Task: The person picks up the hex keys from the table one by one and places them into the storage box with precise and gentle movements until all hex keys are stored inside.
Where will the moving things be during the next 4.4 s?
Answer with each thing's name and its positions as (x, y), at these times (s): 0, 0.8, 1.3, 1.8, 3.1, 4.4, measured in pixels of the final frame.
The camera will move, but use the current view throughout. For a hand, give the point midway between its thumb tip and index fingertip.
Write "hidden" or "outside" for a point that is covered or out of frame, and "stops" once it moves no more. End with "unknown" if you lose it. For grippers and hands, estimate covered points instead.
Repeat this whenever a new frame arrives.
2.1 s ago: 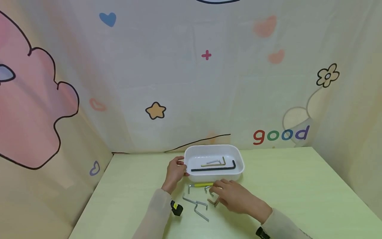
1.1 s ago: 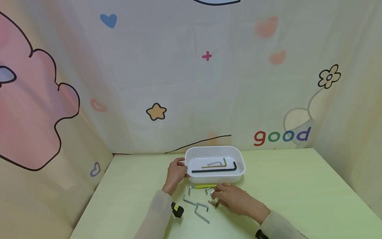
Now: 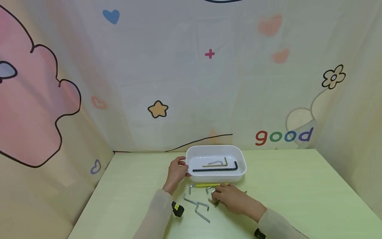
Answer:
gold hex key: (218, 202) (217, 202) (217, 199) (216, 196) (213, 176) (213, 157)
right hand: (217, 195) (217, 196) (218, 192) (220, 189) (217, 174) (215, 155)

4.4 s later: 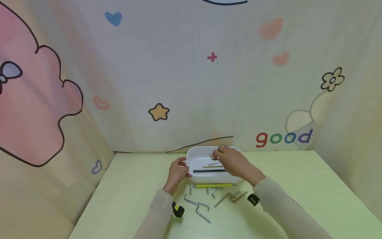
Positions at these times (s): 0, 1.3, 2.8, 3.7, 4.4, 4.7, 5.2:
gold hex key: (215, 159) (214, 156) (218, 169) stops
right hand: (218, 157) (215, 154) (213, 159) (208, 168) (208, 183) (209, 190) (213, 195)

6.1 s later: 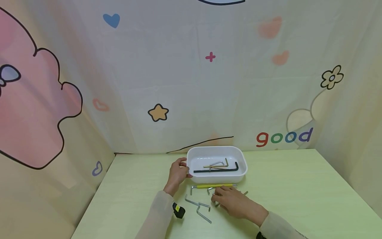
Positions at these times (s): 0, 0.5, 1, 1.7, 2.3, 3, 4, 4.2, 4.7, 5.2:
gold hex key: (218, 204) (217, 204) (216, 204) (215, 202) (215, 194) (217, 181) (212, 163) (212, 161) stops
right hand: (217, 198) (215, 197) (216, 197) (217, 195) (218, 188) (221, 176) (216, 161) (215, 159) stops

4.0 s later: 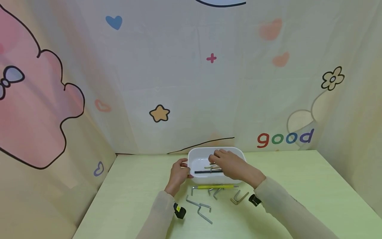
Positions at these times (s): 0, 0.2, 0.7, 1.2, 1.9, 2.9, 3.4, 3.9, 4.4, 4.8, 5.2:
right hand: (216, 161) (216, 159) (215, 158) (214, 158) (215, 159) (215, 160) (218, 166) (223, 175) (228, 186) (233, 192) (237, 195)

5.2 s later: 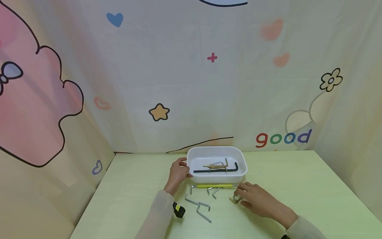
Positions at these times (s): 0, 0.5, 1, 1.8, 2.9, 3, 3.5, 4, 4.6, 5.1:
gold hex key: (239, 200) (239, 199) (239, 200) (238, 199) (232, 188) (232, 187) (226, 178) (219, 168) (214, 161) (212, 158)
right hand: (236, 194) (237, 195) (237, 196) (237, 194) (232, 185) (231, 183) (227, 175) (221, 166) (216, 160) (213, 157)

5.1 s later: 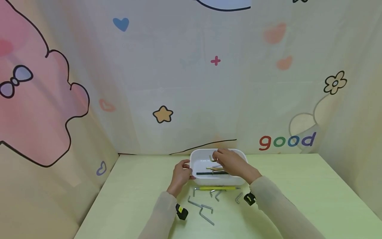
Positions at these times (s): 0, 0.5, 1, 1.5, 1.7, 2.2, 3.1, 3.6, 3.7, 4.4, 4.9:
gold hex key: (215, 160) (213, 161) (213, 162) (214, 164) (219, 168) stops
right hand: (216, 159) (213, 159) (213, 161) (215, 162) (215, 162) (215, 161) (233, 159) (240, 160) (242, 160) stops

